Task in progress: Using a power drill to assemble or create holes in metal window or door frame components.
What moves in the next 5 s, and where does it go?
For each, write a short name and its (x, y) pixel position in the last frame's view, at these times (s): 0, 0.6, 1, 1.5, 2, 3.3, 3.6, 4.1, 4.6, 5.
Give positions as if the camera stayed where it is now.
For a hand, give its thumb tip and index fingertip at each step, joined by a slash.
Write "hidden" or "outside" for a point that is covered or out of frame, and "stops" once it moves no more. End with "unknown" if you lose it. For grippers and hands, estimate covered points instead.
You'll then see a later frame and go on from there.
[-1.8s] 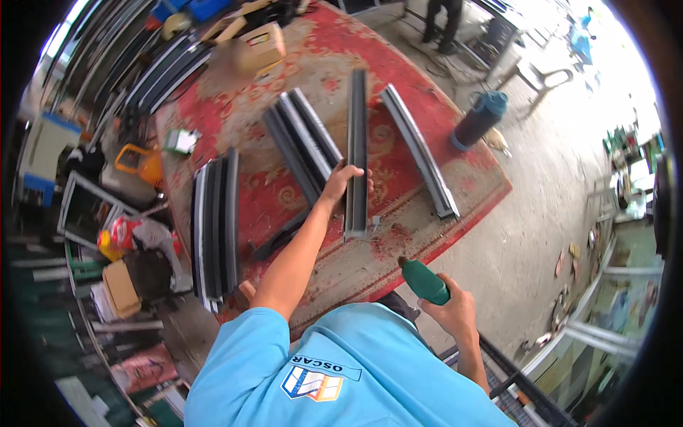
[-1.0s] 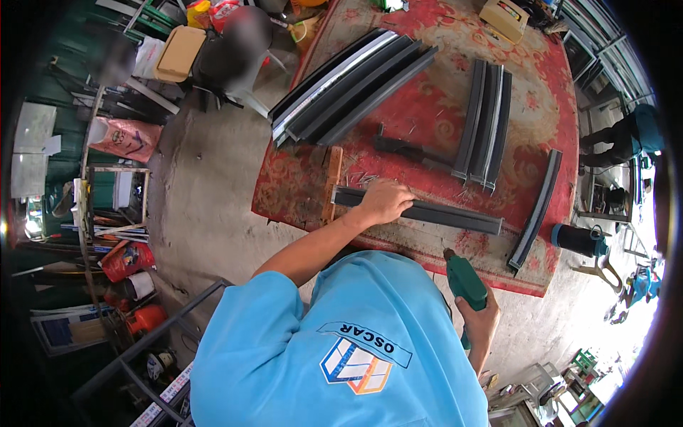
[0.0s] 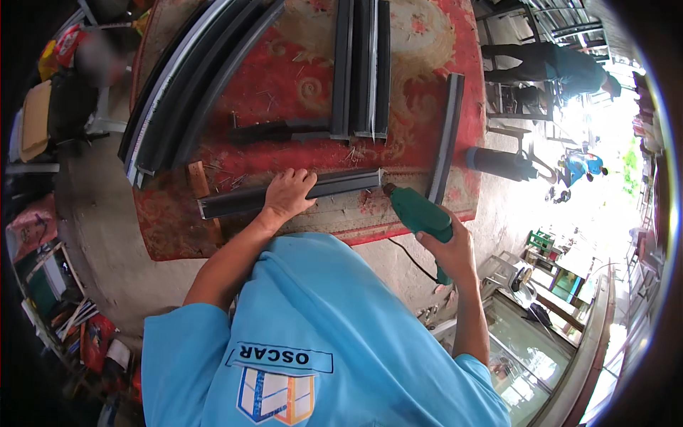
green power drill: (420, 215) (422, 193) (420, 192) (422, 192) (423, 185) (418, 202) (417, 201) (415, 201) (409, 199) (399, 203)
right hand: (419, 235)/(434, 209) (424, 211)/(434, 186) (423, 211)/(431, 186) (427, 210)/(433, 185) (431, 203)/(433, 173) (420, 221)/(430, 195) (419, 221)/(430, 193) (417, 221)/(425, 192) (413, 221)/(418, 189) (407, 228)/(411, 190)

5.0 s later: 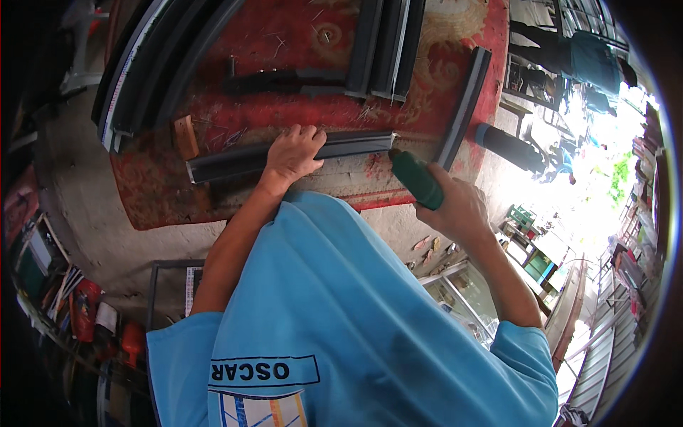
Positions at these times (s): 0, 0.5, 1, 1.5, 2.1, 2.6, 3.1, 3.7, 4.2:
green power drill: (416, 178) (419, 177) (443, 182) (452, 187) (407, 166) (407, 167) (412, 169) stops
dark gray metal frame profile: (291, 153) (292, 154) (292, 152) (290, 143) (284, 46) (223, 21) (260, 156) (217, 164) (217, 157)
left hand: (317, 161)/(319, 136) (320, 161)/(322, 135) (319, 161)/(321, 136) (314, 154)/(314, 130) (326, 66)/(310, 42) (217, 2)/(238, 2) (237, 158)/(248, 158) (190, 173)/(203, 174) (189, 160)/(201, 172)
right hand: (422, 207)/(430, 167) (430, 204)/(434, 166) (454, 184)/(451, 183) (454, 201)/(453, 193) (420, 181)/(405, 168) (422, 181)/(403, 169) (427, 180)/(406, 168) stops

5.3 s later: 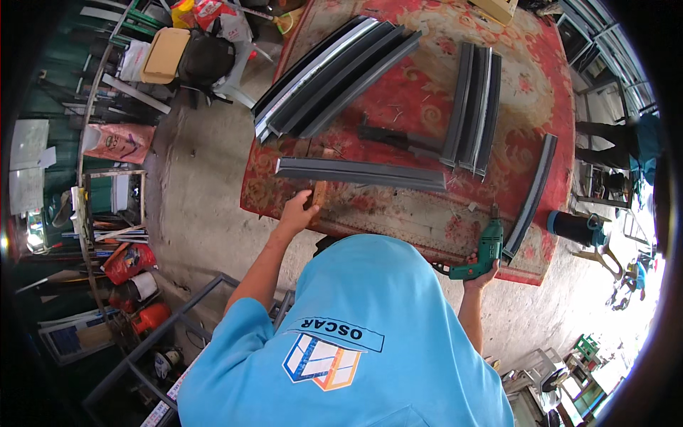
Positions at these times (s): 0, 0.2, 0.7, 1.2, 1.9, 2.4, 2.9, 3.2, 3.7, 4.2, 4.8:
green power drill: (489, 246) (488, 246) (489, 247) (493, 245) (498, 247) (507, 251) (484, 254) (479, 254) stops
dark gray metal frame profile: (361, 173) (361, 173) (374, 178) (374, 186) (381, 198) (377, 203) stops
left hand: (316, 208)/(310, 194) (313, 199)/(308, 188) (391, 196)/(400, 171) (400, 205)/(407, 181) (406, 215)/(413, 190) (404, 220)/(401, 199) stops
right hand: (499, 259)/(483, 246) (499, 260)/(482, 246) (503, 260)/(484, 249) (504, 258)/(487, 250) (505, 256)/(491, 253) (507, 265)/(511, 263) (480, 273)/(498, 254) (476, 273)/(495, 253) stops

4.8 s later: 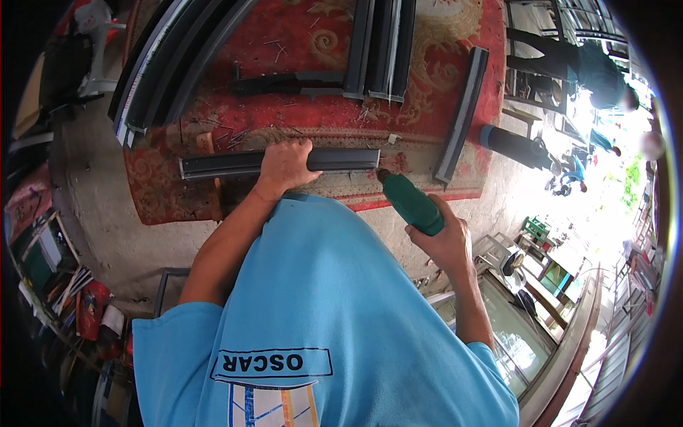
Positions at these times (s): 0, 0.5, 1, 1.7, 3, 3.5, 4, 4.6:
green power drill: (412, 203) (409, 198) (399, 201) (406, 196) (419, 186) (418, 187) (418, 183) (421, 157)
right hand: (412, 229)/(431, 198) (412, 226)/(426, 189) (411, 237)/(418, 187) (413, 220)/(429, 193) (420, 213)/(435, 177) (420, 213)/(433, 179) (422, 205)/(431, 173) (428, 177)/(436, 151)

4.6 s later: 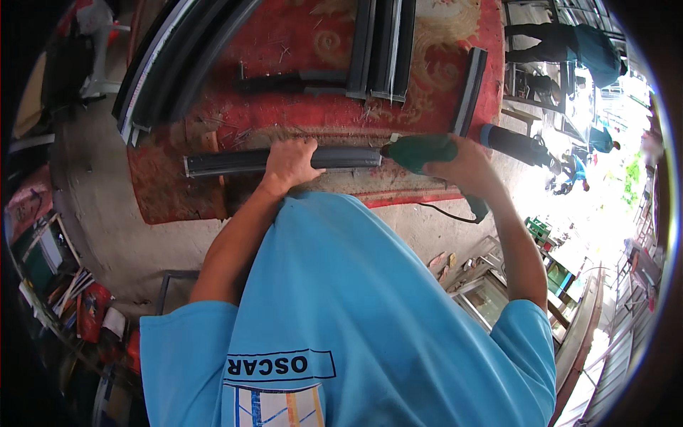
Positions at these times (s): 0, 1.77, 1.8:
green power drill: (423, 154) (403, 195) (403, 194)
dark gray metal frame profile: (283, 160) (455, 110) (455, 110)
left hand: (321, 171)/(309, 149) (400, 25)/(390, 13) (415, 48)/(407, 36)
right hand: (430, 173)/(437, 148) (405, 212)/(399, 205) (405, 210)/(399, 203)

